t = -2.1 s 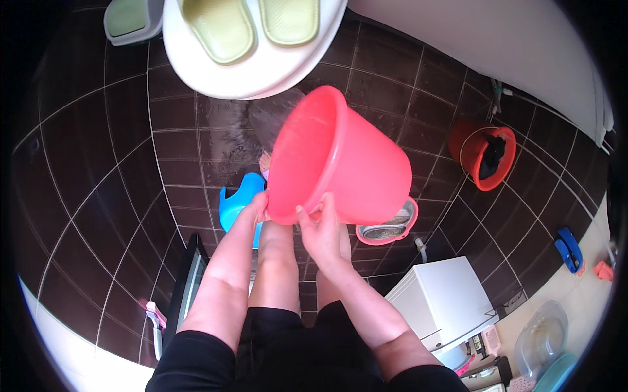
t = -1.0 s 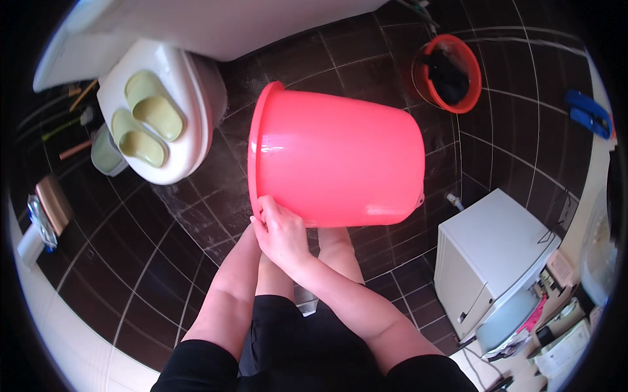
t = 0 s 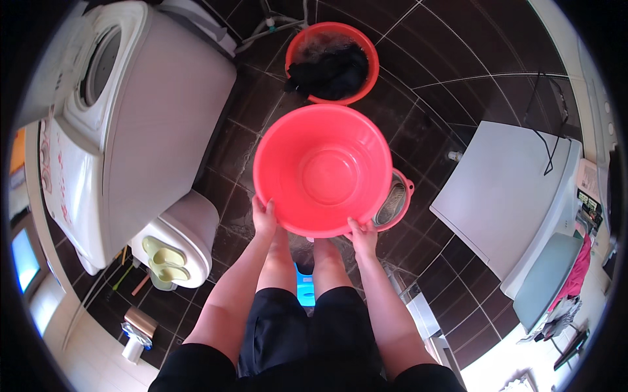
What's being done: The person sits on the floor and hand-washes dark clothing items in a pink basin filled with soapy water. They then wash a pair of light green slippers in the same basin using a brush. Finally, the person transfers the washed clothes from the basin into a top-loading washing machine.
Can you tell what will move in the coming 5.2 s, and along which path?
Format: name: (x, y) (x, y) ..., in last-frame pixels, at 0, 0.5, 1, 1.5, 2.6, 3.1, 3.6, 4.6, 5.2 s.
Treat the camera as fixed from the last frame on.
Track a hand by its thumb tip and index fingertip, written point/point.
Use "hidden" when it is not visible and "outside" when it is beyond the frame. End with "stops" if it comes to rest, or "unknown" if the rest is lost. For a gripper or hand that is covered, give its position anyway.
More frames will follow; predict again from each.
pink plastic bucket: (323, 171) (390, 130) (395, 122) (390, 99) (327, 60) stops
orange plastic bucket: (332, 64) (332, 64) (331, 66) (297, 113) (271, 142) stops
black garment with drawstring: (329, 74) (329, 74) (329, 74) (329, 74) (329, 74) (272, 146) (267, 142) (275, 141) (275, 141)
left hand: (270, 199)/(263, 192) (307, 123)/(309, 123) (313, 102)/(312, 102) (272, 155)/(269, 154) (253, 176)/(231, 173) (261, 145)/(244, 131) (260, 157)/(251, 150) (209, 286)/(206, 287) (178, 270)/(178, 270)
right hand: (350, 217)/(354, 214) (380, 195)/(387, 193) (395, 184)/(401, 184) (397, 159)/(404, 159) (338, 108)/(340, 109) (282, 170)/(271, 148) (278, 168)/(276, 156) (210, 257)/(210, 251) (167, 241)/(173, 243)

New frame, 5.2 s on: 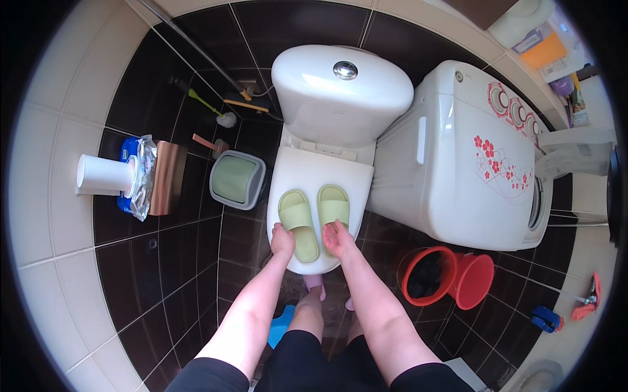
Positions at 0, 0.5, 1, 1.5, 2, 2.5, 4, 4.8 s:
light green slipper: (298, 224) (300, 243) (495, 253) (534, 275) (460, 254) (490, 163) (496, 127) (496, 127)
light green slipper: (334, 216) (339, 227) (523, 252) (543, 275) (510, 258) (529, 165) (524, 143) (524, 143)
blue and silver packet: hidden outside outside outside outside outside outside (315, 6)
left hand: (289, 232)/(280, 226) (278, 251)/(272, 242) (432, 258)/(430, 235) (474, 270)/(502, 239) (403, 242)/(408, 204) (448, 157)/(442, 126) (309, 1)/outside (331, 30)/(333, 17)
right hand: (336, 218)/(329, 222) (341, 241)/(334, 239) (503, 273)/(497, 265) (523, 295)/(519, 287) (497, 273)/(489, 268) (526, 178)/(516, 173) (355, 1)/(339, 5) (341, 30)/(334, 37)

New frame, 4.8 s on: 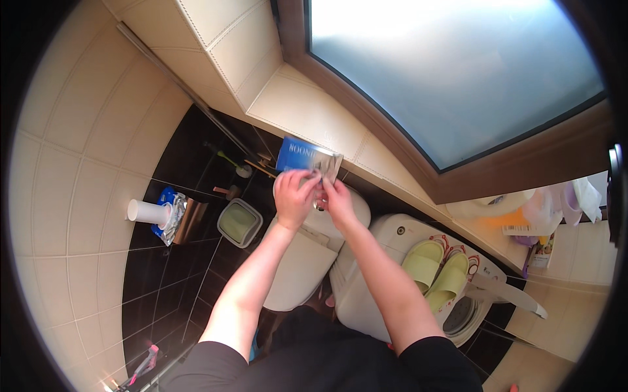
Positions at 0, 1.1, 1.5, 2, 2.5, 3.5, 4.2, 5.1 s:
light green slipper: (421, 267) (421, 267) (421, 267) (421, 267) (421, 267) (421, 267) (410, 276) (392, 88)
light green slipper: (447, 283) (447, 283) (447, 283) (447, 283) (447, 283) (447, 283) (430, 276) (437, 111)
blue and silver packet: (309, 160) (330, 191) stops
brown-framed frosted window sash: (446, 78) (405, 40) (390, 44) (135, 72) (109, 71) (157, 63) stops
left hand: (312, 187)/(316, 178) (428, 218)/(435, 197) (387, 248)/(391, 223) (260, 296)/(258, 268) (189, 242)/(175, 233) (385, 279)/(381, 266) (384, 270)/(378, 267) (362, 103)/(352, 100)
right hand: (325, 179)/(319, 180) (437, 208)/(457, 192) (398, 248)/(416, 225) (264, 311)/(266, 282) (177, 272)/(176, 246) (437, 296)/(446, 288) (424, 291)/(427, 287) (437, 146)/(446, 134)

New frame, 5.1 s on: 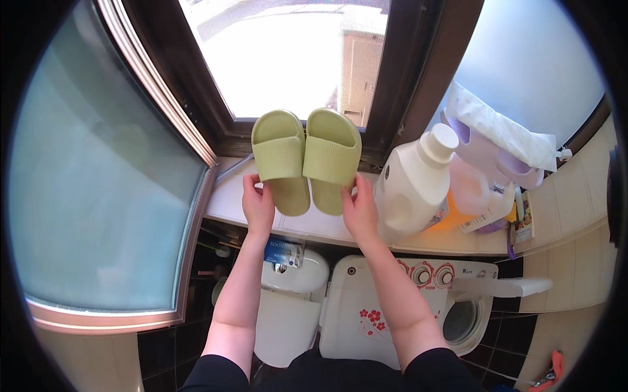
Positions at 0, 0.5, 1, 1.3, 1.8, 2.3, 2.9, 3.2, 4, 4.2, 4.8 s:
light green slipper: (281, 160) (295, 130) stops
light green slipper: (331, 159) (342, 137) (328, 142) stops
left hand: (268, 179)/(262, 178) (281, 146)/(277, 144) (286, 177)/(277, 164) (311, 243)/(304, 230) (358, 327)/(357, 315) (391, 365)/(398, 359) (377, 387)/(387, 381) (376, 374)/(386, 368) (376, 353)/(380, 352) (369, 364)/(375, 361) (391, 360)/(397, 356)
right hand: (345, 189)/(351, 174) (350, 164)/(360, 151) (340, 207)/(350, 187) (342, 265)/(350, 244) (366, 333)/(372, 316) (392, 373)/(402, 363) (379, 390)/(389, 386) (378, 383)/(388, 380) (370, 370)/(378, 368) (374, 376)/(376, 374) (353, 370)/(353, 368)

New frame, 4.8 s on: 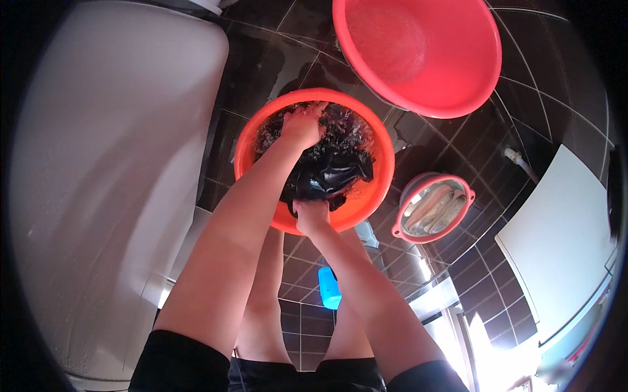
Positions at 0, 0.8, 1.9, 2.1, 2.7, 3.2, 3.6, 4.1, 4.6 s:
blue denim jeans: hidden (319, 158) (315, 151) (314, 149) (310, 162) outside hidden hidden hidden
left hand: (323, 126)/(323, 103) (335, 243)/(324, 231) (300, 194)/(280, 149) (303, 185)/(284, 152) (307, 214)/(287, 178) outside unknown
right hand: (300, 215)/(298, 210) (341, 171)/(369, 152) (323, 202)/(346, 159) (320, 189)/(338, 149) (343, 211)/(344, 180) outside unknown

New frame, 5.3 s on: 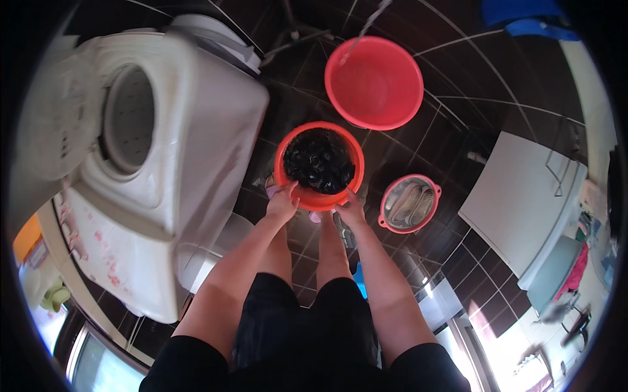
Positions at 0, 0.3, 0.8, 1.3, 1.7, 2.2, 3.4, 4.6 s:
black garment with drawstring: (319, 162) (325, 160) (315, 169) (328, 170) (337, 198) (328, 168) (318, 216) hidden
left hand: (297, 199)/(294, 181) (314, 162)/(318, 140) (307, 153)/(309, 137) (316, 197)/(309, 187) (313, 178)/(307, 156) (308, 165)/(305, 147) (304, 248)/(297, 237) unknown
right hand: (334, 205)/(347, 187) (325, 185)/(345, 162) (328, 174)/(339, 158) (345, 202)/(350, 183) (350, 248)/(361, 227) (322, 182)/(332, 163) (333, 279)/(340, 252) unknown

